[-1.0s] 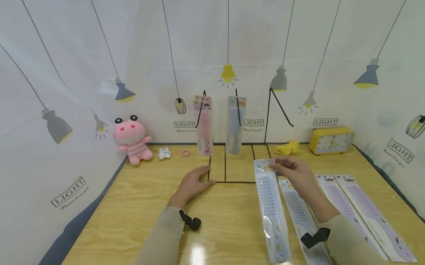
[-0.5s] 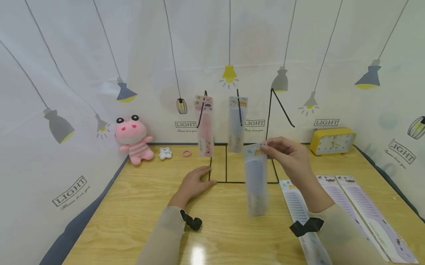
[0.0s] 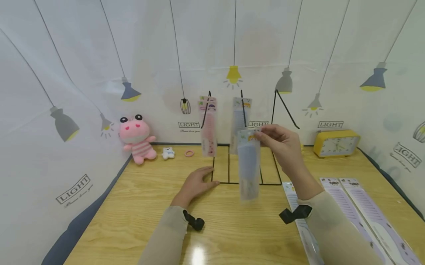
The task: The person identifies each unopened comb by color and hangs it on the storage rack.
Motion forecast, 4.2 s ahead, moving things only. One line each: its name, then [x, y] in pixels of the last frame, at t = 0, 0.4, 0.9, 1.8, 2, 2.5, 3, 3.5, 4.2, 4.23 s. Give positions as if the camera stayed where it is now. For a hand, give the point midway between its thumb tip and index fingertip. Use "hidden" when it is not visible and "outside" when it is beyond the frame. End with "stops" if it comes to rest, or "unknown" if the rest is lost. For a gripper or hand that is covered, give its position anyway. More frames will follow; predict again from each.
packaged blue comb: [249, 163] [245, 156] [245, 153] [243, 140] [242, 135] [238, 131] stops
right hand: [255, 134] [251, 128] [250, 126] [248, 113] [248, 110] [248, 107] [248, 108] [248, 107] [256, 126] [257, 126]

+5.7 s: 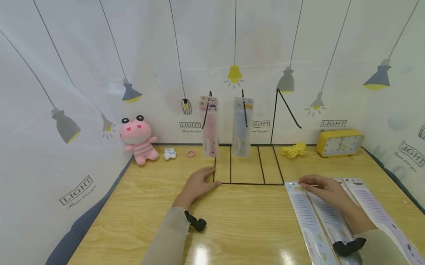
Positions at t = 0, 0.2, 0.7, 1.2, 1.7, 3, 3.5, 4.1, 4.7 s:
packaged blue comb: [308, 223] [308, 223] [309, 222] [305, 227] [303, 227] [303, 222] [302, 217] [281, 194] [241, 173]
right hand: [297, 179] [297, 182] [296, 182] [293, 184] [293, 186] [299, 179] [299, 168] [283, 146] [250, 135]

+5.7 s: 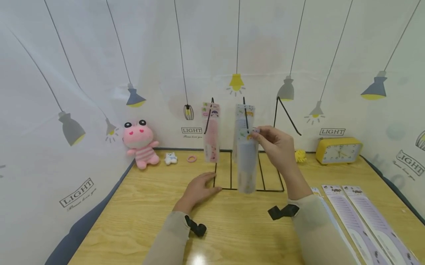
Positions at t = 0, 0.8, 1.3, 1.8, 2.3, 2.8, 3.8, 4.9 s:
packaged blue comb: [247, 160] [248, 149] [247, 139] [247, 136] stops
right hand: [252, 134] [249, 125] [248, 118] [248, 114] [250, 114] [252, 117] [268, 141] [303, 190]

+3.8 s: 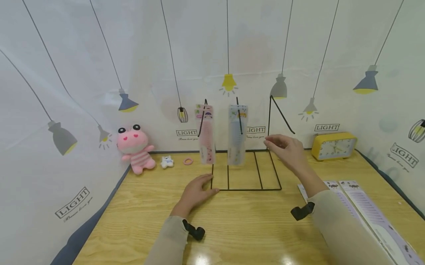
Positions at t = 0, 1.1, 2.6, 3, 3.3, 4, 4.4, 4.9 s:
packaged blue comb: [303, 191] [303, 191] [326, 224] [326, 222] [328, 215] [277, 184] [251, 169] [251, 165]
right hand: [263, 140] [300, 187] [306, 191] [309, 182] [311, 176] [275, 152] [251, 141] [251, 138]

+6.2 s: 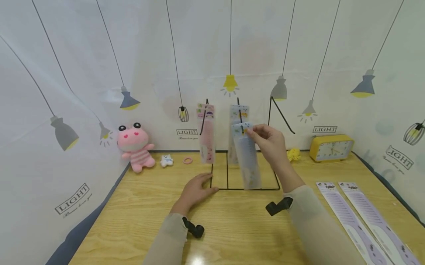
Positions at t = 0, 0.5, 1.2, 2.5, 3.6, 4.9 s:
packaged blue comb: [247, 155] [244, 151] [242, 141] [239, 138] stops
right hand: [247, 131] [246, 128] [244, 120] [244, 119] [268, 145] [316, 184]

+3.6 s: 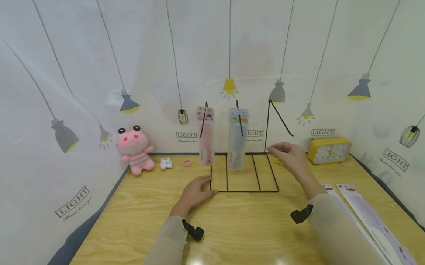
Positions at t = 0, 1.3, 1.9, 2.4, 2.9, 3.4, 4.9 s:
packaged purple comb: [345, 214] [345, 214] [340, 220] [339, 219] [339, 219] [339, 215] [323, 174]
right hand: [267, 147] [315, 186] [315, 186] [318, 187] [318, 193] [319, 193] [314, 156]

